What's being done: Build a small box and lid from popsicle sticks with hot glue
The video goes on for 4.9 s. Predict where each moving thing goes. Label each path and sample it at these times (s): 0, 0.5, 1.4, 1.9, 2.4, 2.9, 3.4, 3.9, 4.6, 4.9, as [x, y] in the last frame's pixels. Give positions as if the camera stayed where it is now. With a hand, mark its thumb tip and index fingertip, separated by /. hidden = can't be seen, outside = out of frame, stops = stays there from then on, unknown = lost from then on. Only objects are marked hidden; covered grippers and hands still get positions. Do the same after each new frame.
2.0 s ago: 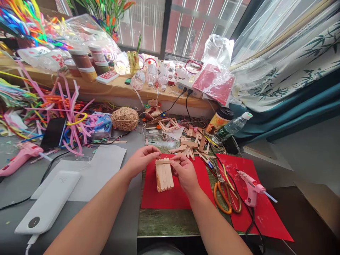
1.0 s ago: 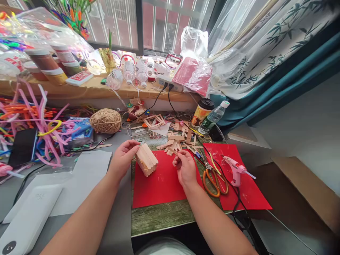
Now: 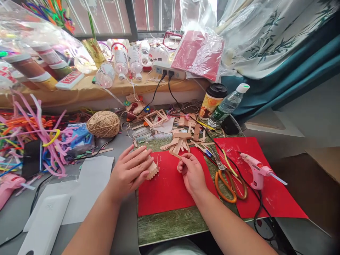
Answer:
popsicle stick box: [150, 167] [149, 161] [146, 163] [143, 161] [138, 159] stops
popsicle stick: [177, 156] [175, 156] [175, 159] [170, 161] [174, 173] [169, 162] [171, 169] [144, 154] [137, 146] [134, 145]
orange-handled scissors: [224, 174] [224, 174] [224, 174] [224, 174] [224, 174] [223, 173] [223, 171] [218, 174] [195, 174] [195, 173]
left hand: [148, 173]/[156, 159] [150, 172]/[161, 157] [152, 168]/[144, 145] [150, 164]/[146, 148] [171, 185]/[175, 180] [168, 172]/[169, 169] [169, 177]/[168, 183] [129, 164]/[133, 159] [128, 150]/[128, 150] [123, 148]/[124, 145]
right hand: [182, 158]/[184, 158] [182, 157]/[183, 158] [184, 160]/[184, 159] [178, 163]/[178, 161] [182, 186]/[181, 182] [224, 189]/[222, 179] [232, 190]/[231, 177] [213, 205]/[209, 183] [189, 190]/[187, 181] [190, 190]/[188, 182]

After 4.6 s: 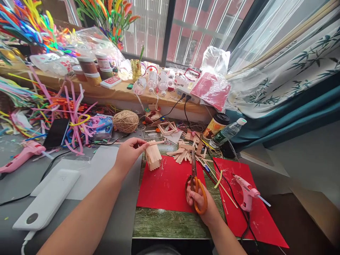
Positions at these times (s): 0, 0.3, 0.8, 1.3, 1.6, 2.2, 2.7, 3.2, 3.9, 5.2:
popsicle stick: [156, 143] [154, 141] [154, 140] [155, 142] [188, 176] [175, 160] [173, 162] [181, 167] [182, 166] [175, 161]
orange-handled scissors: [194, 181] [195, 181] [199, 185] [201, 189] [200, 195] [189, 199] [187, 201] [187, 198] [184, 197] [180, 191]
left hand: [149, 144]/[146, 145] [146, 141]/[145, 140] [148, 145]/[149, 143] [146, 146]/[148, 145] [173, 174]/[176, 171] [164, 168]/[163, 162] [167, 168]/[161, 166] [171, 171]/[165, 168] [173, 170]/[167, 166] [167, 165]/[168, 168]
right hand: [190, 191]/[189, 184] [191, 191]/[190, 185] [189, 195]/[190, 186] [191, 195]/[192, 191] [187, 197]/[192, 192] [186, 217]/[183, 201] [186, 225]/[184, 206] [184, 215]/[183, 201] [177, 201]/[181, 201] [170, 195]/[172, 195]

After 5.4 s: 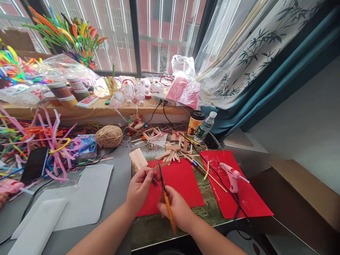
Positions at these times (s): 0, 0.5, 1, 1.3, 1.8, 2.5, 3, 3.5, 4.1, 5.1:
popsicle stick: [159, 166] [154, 167] [157, 168] [157, 168] [157, 167] [165, 178] [165, 180] [162, 182] [162, 175] [167, 175]
orange-handled scissors: [166, 195] [159, 194] [160, 193] [159, 191] [160, 190] [174, 201] [177, 199] [178, 198] [192, 189] [195, 186]
left hand: [151, 172]/[154, 176] [144, 170]/[148, 176] [147, 171]/[152, 177] [148, 172]/[151, 178] [147, 171]/[151, 177] [160, 179]/[159, 190] [163, 183]/[163, 187] [163, 183]/[163, 186] [160, 179]/[160, 185] [165, 177]/[166, 179]
right hand: [155, 204]/[160, 199] [147, 204]/[152, 190] [150, 201]/[154, 191] [150, 202]/[154, 192] [151, 192]/[154, 192] [165, 207]/[170, 215] [174, 210]/[177, 216] [176, 208]/[179, 214] [192, 196]/[197, 196] [173, 168]/[174, 167]

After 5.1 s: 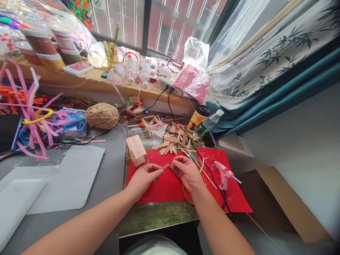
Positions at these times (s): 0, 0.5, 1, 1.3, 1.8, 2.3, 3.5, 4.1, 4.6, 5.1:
popsicle stick: [165, 167] [164, 170] [164, 170] [163, 172] [163, 173] [164, 176] [164, 170] [165, 175] [165, 177] [165, 170]
short popsicle stick piece: [172, 164] [167, 166] [166, 167] [164, 169] [164, 170] [165, 173] [165, 168] [166, 172] [177, 162] [175, 160]
left hand: [164, 170]/[163, 171] [163, 169]/[165, 173] [165, 171]/[165, 172] [163, 169]/[166, 170] [165, 172]/[164, 179] [165, 176]/[166, 181] [165, 176]/[164, 176] [164, 177]/[163, 176] [164, 183]/[166, 183] [150, 170]/[145, 151]
right hand: [173, 161]/[174, 160] [166, 169]/[170, 165] [165, 176]/[166, 162] [164, 176]/[163, 161] [164, 179]/[161, 164] [165, 182]/[163, 166] [163, 180]/[164, 159] [167, 183]/[166, 167] [179, 165]/[174, 156] [171, 169]/[171, 167]

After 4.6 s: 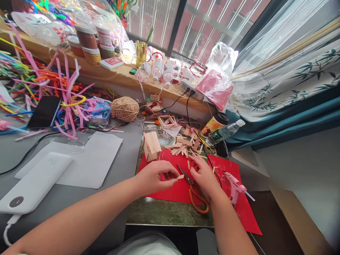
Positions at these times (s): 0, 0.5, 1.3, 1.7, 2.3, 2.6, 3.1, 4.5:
popsicle stick box: [152, 146] [152, 146] [173, 167] [174, 175] [173, 175] [174, 175] [172, 173] [167, 156]
popsicle stick: [180, 177] [179, 170] [188, 157] [175, 163] [174, 163] [175, 162] [174, 166] [171, 167]
left hand: [178, 182]/[180, 182] [165, 167]/[165, 148] [172, 186]/[169, 144] [174, 176]/[174, 155] [170, 161]/[168, 165] [171, 161]/[169, 164] [169, 167]/[171, 169] [168, 170]/[168, 172]
right hand: [190, 168]/[186, 158] [185, 170]/[184, 169] [192, 159]/[193, 161] [178, 162]/[184, 165] [180, 162]/[182, 164] [179, 160]/[179, 161] [180, 166]/[178, 165] [176, 170]/[174, 167]

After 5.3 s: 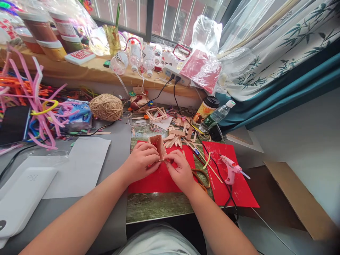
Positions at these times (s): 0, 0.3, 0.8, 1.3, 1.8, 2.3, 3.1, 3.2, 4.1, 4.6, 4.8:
popsicle stick box: [158, 149] [158, 149] [156, 149] [159, 158] [159, 158] [158, 158] [160, 149] stops

